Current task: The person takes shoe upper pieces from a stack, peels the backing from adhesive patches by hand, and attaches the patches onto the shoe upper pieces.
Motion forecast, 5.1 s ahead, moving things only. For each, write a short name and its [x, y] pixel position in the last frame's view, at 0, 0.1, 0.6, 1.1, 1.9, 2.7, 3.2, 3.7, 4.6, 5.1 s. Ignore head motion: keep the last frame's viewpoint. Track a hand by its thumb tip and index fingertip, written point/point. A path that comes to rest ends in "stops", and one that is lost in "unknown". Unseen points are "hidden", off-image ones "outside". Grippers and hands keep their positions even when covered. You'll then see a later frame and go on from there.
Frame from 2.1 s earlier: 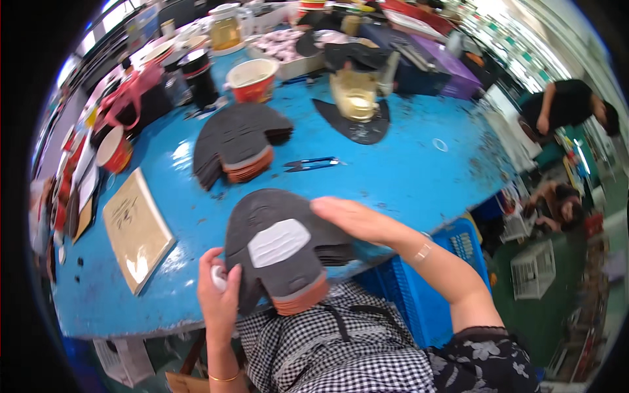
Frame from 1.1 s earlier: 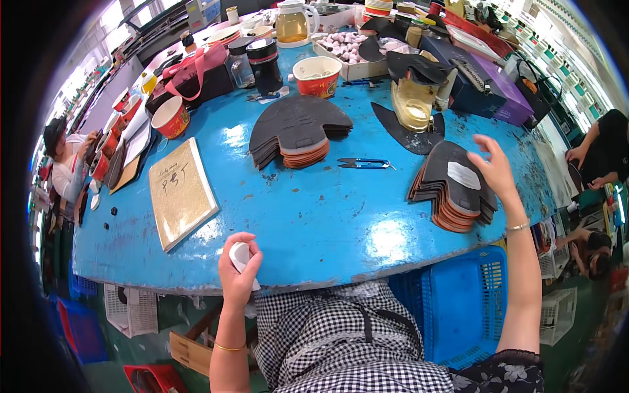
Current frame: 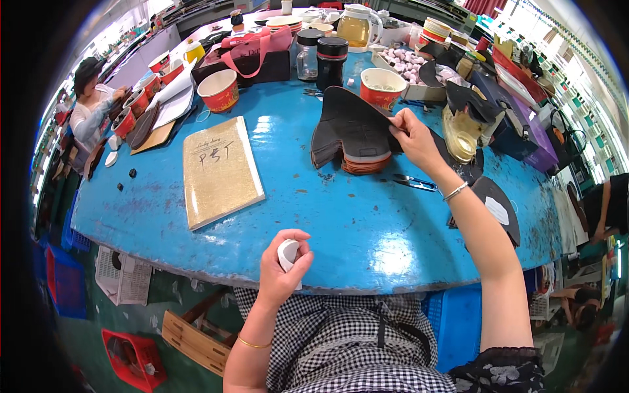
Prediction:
single dark shoe upper piece: [354, 123] [357, 118] [373, 114] [376, 107] [383, 237] [387, 257] [387, 257] [384, 249] [403, 228] [400, 237]
small bunch of dark shoe uppers: [355, 129] [358, 125] [372, 121] [369, 122] [357, 131] stops
bundle of white adhesive patches: [288, 254] [287, 255] [287, 255] [284, 255] [270, 259] [359, 334] [358, 336] [344, 315] [341, 295] [368, 252]
left hand: [313, 256]/[307, 239] [312, 256]/[307, 240] [311, 256]/[307, 240] [308, 254]/[305, 241] [293, 257]/[285, 234] [388, 340]/[384, 299] [367, 325]/[378, 301] [359, 314]/[369, 304] [372, 293]/[366, 289] [396, 251]/[386, 250]
right hand: [389, 130]/[400, 128] [396, 128]/[404, 130] [405, 127]/[406, 111] [410, 128]/[406, 119] [418, 239]/[416, 220] [370, 337]/[372, 331] [392, 330]/[393, 325] [389, 296]/[390, 278] [433, 238]/[419, 231] [423, 254]/[410, 245]

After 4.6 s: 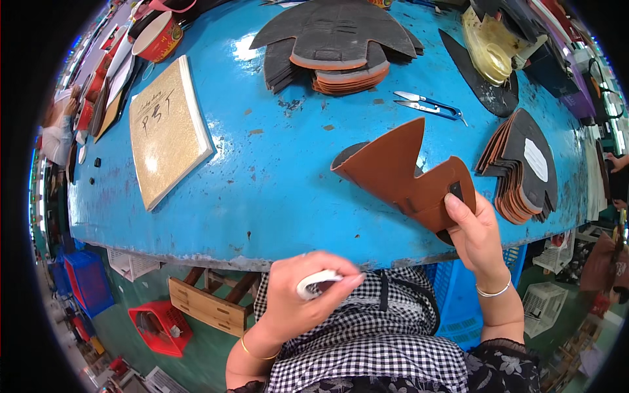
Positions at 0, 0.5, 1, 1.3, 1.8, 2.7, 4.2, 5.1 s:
single dark shoe upper piece: [408, 177] [403, 189] [395, 179] [392, 177] [367, 206] [371, 197] stops
bundle of white adhesive patches: [316, 284] [353, 216] [355, 217] [349, 214] [266, 262] [339, 313] [343, 284] [312, 206]
left hand: [359, 279]/[351, 274] [396, 216]/[381, 212] [388, 210]/[384, 208] [377, 216]/[371, 210] [304, 257]/[301, 254] [356, 302]/[358, 291] [335, 266]/[338, 260] [343, 210]/[348, 189]
right hand: [452, 196]/[431, 180] [436, 218]/[418, 200] [427, 223]/[412, 199] [412, 235]/[402, 217] [398, 299]/[392, 272] [377, 298]/[376, 286] [379, 231]/[383, 224] [378, 178]/[375, 167]

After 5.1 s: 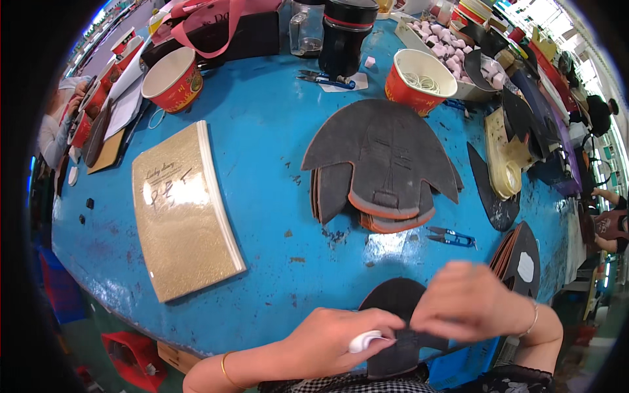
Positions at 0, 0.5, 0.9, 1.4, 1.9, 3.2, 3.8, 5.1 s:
stack of shoe uppers with white patches: [518, 263] [518, 263] [518, 263] [518, 263] [518, 263] [493, 364] [477, 374] [505, 302]
bundle of white adhesive patches: [366, 341] [363, 344] [367, 343] [365, 346] [342, 327] [393, 383] [466, 384] [461, 348]
left hand: [391, 346]/[397, 331] [380, 341]/[392, 321] [379, 338]/[389, 319] [379, 343]/[390, 324] [368, 326]/[374, 316] [412, 369]/[425, 364] [482, 373]/[491, 369] [472, 343]/[488, 329]
right hand: [424, 328]/[424, 323] [400, 148]/[403, 146] [400, 158]/[403, 153] [404, 163]/[399, 155] [493, 184]/[483, 162] [534, 368]/[544, 362] [511, 384]/[520, 382] [528, 342]/[532, 342]

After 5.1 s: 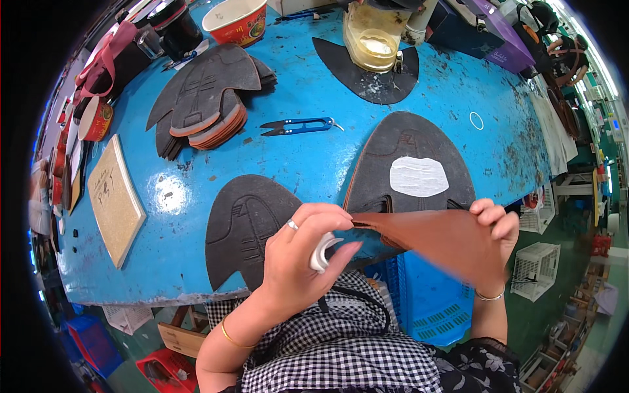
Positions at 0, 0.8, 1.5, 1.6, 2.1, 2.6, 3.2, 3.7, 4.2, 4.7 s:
stack of shoe uppers with white patches: [413, 187] [409, 181] [415, 168] [412, 166] [413, 168] [425, 183] [411, 170] [403, 177] [407, 183] [407, 183]
bundle of white adhesive patches: [322, 252] [389, 231] [412, 228] [405, 223] [395, 223] [364, 204] [440, 208] [217, 230] [244, 318] [221, 312]
left hand: [355, 247]/[353, 220] [421, 251]/[413, 181] [439, 259]/[439, 193] [431, 255]/[425, 186] [420, 246]/[423, 183] [377, 217]/[386, 186] [434, 204]/[434, 197] [258, 219]/[260, 218] [277, 315]/[275, 310] [248, 309]/[242, 301]
right hand: [484, 243]/[493, 244] [453, 191]/[467, 167] [416, 241]/[423, 209] [418, 234]/[425, 208] [410, 229]/[419, 212] [525, 206]/[503, 164] [489, 206]/[461, 158] [383, 237]/[387, 195] [310, 316]/[306, 301] [266, 306]/[259, 297]

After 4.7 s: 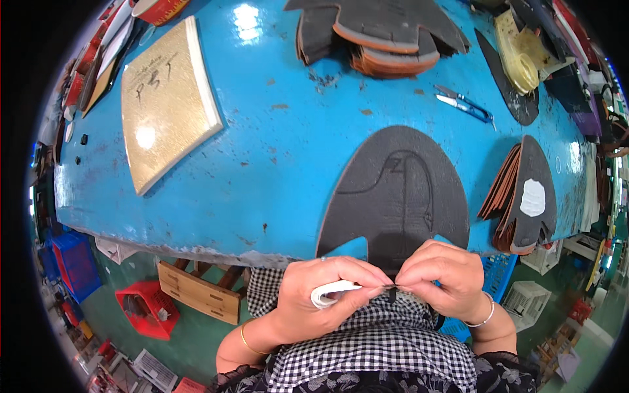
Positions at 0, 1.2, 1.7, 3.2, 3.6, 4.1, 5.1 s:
bundle of white adhesive patches: [332, 293] [331, 53] [340, 53] [353, 320] [365, 319] [356, 333] [360, 355]
single white adhesive patch: hidden hidden hidden hidden [385, 337] [410, 324] [383, 324]
left hand: [376, 292]/[378, 283] [324, 48]/[347, 21] [321, 48]/[358, 14] [354, 309]/[377, 261] [397, 324]/[392, 262] [391, 334]/[388, 328] [380, 342]/[385, 344]
right hand: [399, 290]/[400, 279] [384, 18]/[391, 17] [389, 10]/[394, 16] [423, 297]/[428, 292] [379, 311]/[379, 306] [416, 313]/[418, 310] [398, 332]/[399, 329]

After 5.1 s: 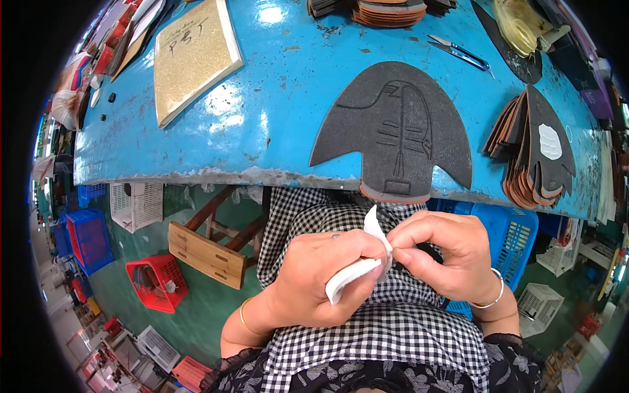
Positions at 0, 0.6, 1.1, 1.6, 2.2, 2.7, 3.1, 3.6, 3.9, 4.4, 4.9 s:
bundle of white adhesive patches: [349, 278] [338, 267] [322, 241] [347, 241] [235, 203] [334, 226] [321, 222] [286, 226] [330, 225] [330, 193] [365, 142]
single white adhesive patch: [378, 241] [381, 243] [386, 249] [388, 268] [279, 229] [393, 235] [377, 230] [423, 204] [414, 201] [396, 205] [404, 141]
white backing paper: hidden hidden [393, 234] [416, 263] [441, 295] hidden hidden hidden hidden hidden hidden
left hand: [375, 266]/[380, 264] [375, 267]/[374, 261] [371, 244]/[370, 248] [383, 249]/[383, 244] [226, 210]/[249, 207] [383, 224]/[388, 218] [360, 216]/[359, 218] [351, 239]/[348, 151] [362, 205]/[384, 184] [372, 203]/[360, 204] [380, 134]/[367, 136]
right hand: [397, 256]/[397, 249] [398, 259]/[396, 251] [414, 247]/[409, 240] [400, 255]/[385, 247] [449, 259]/[454, 257] [387, 231]/[413, 196] [404, 230]/[401, 218] [446, 198]/[427, 193] [443, 189]/[425, 186] [422, 202]/[421, 197] [431, 147]/[439, 148]

